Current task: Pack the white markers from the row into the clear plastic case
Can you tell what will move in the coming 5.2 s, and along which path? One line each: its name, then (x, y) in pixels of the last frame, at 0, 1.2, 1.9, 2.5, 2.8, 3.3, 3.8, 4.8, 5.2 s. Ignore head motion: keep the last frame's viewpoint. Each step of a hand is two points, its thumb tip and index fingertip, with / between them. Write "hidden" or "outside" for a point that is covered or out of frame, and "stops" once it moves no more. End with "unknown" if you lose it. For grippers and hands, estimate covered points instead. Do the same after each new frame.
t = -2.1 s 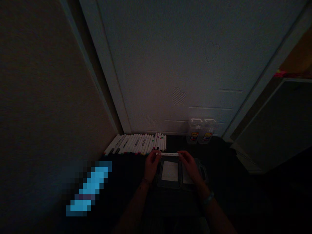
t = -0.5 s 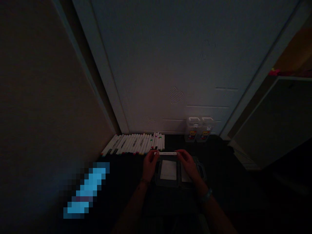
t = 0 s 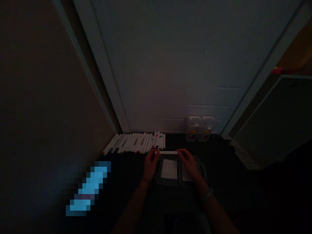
left hand: (160, 153)/(160, 152) (159, 153)/(160, 152) (159, 152)/(159, 154) (159, 152)/(159, 153) (159, 152)/(159, 152) (159, 153)/(160, 152) (161, 154)/(161, 152) (160, 153)/(160, 158) (160, 153)/(158, 160)
right hand: (180, 153)/(177, 151) (179, 153)/(177, 152) (179, 153)/(177, 153) (179, 153)/(176, 152) (179, 153)/(176, 152) (179, 153)/(176, 152) (180, 153)/(177, 151) (180, 153)/(178, 156) (179, 153)/(179, 159)

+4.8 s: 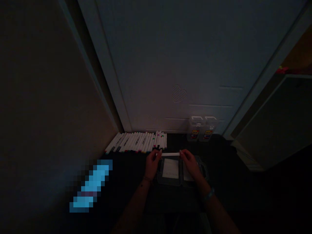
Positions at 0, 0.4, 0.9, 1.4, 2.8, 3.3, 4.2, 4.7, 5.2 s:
left hand: (162, 152)/(161, 157) (161, 152)/(160, 159) (161, 151)/(160, 159) (160, 152)/(160, 152) (160, 151)/(160, 149) stops

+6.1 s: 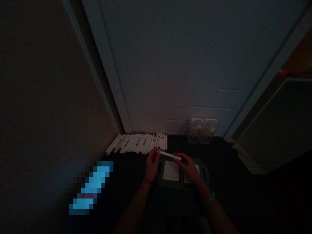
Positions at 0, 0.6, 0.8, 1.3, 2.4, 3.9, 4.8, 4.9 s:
white marker: (170, 155) (166, 154) (167, 158) (166, 158) (167, 160) (166, 162) stops
left hand: (160, 152)/(161, 150) (158, 151)/(158, 149) (165, 156)/(165, 151) stops
right hand: (177, 160)/(174, 156) (177, 159)/(174, 156) (171, 167)/(169, 164) (169, 173)/(167, 165) (168, 172)/(167, 169) (166, 180)/(168, 175) stops

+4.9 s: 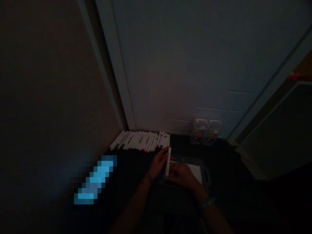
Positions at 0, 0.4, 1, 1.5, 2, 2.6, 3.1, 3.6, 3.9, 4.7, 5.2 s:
right hand: (167, 180)/(169, 174) (167, 180)/(169, 174) (167, 179)/(170, 174) (167, 179)/(170, 174) (166, 175)/(167, 170) (168, 176)/(169, 173) (167, 177)/(169, 173) (167, 177)/(169, 173) (165, 180)/(169, 172) (170, 172)/(170, 172) (170, 172)/(169, 172)

